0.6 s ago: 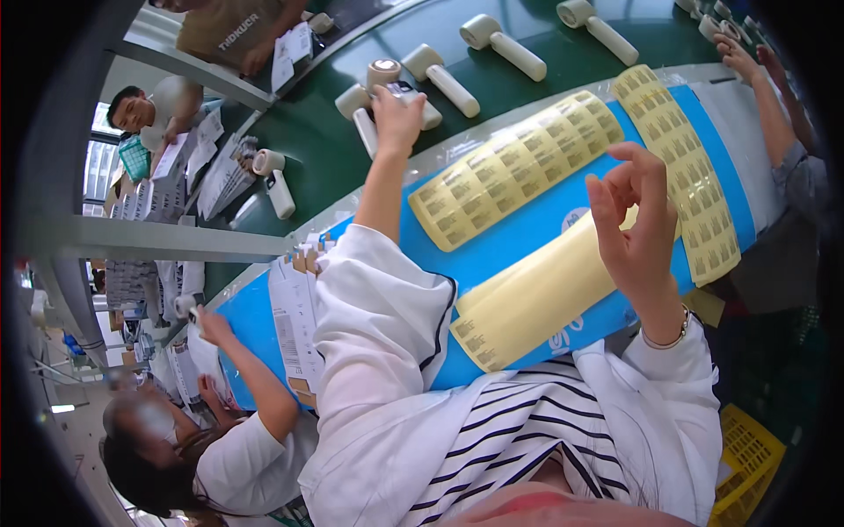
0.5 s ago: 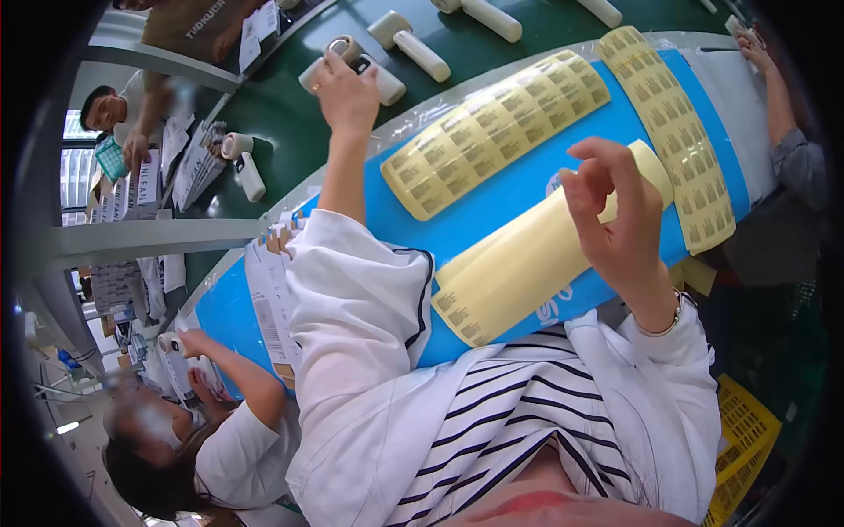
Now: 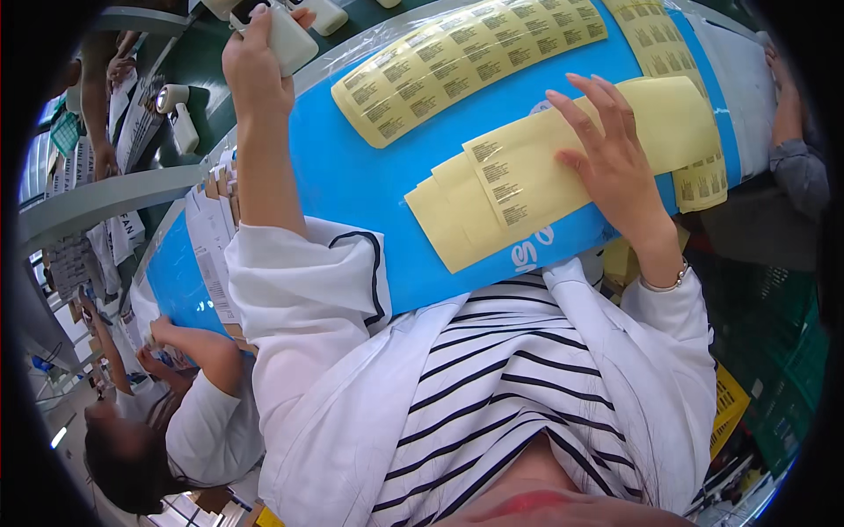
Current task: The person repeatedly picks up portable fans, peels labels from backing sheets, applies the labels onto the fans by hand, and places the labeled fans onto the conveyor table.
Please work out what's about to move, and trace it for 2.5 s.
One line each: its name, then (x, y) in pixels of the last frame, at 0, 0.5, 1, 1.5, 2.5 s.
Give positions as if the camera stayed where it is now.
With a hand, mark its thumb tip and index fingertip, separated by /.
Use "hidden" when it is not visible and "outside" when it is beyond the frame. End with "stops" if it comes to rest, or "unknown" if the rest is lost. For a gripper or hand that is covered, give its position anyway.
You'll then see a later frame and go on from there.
white portable fan: (270, 26) (357, 148) (336, 149) (306, 101) (398, 27)
nearly empty yellow label backing sheet: (593, 148) (573, 155) (576, 160) (576, 157) (482, 157)
small printed label: (485, 152) (485, 152) (485, 152) (459, 164) (452, 48)
left hand: (261, 9)/(274, 8) (358, 154)/(368, 118) (336, 157)/(335, 128) (294, 104)/(312, 80) outside
right hand: (570, 146)/(554, 101) (487, 156)/(483, 149) (486, 165)/(481, 152) (483, 162)/(476, 152) (484, 27)/(484, 2)

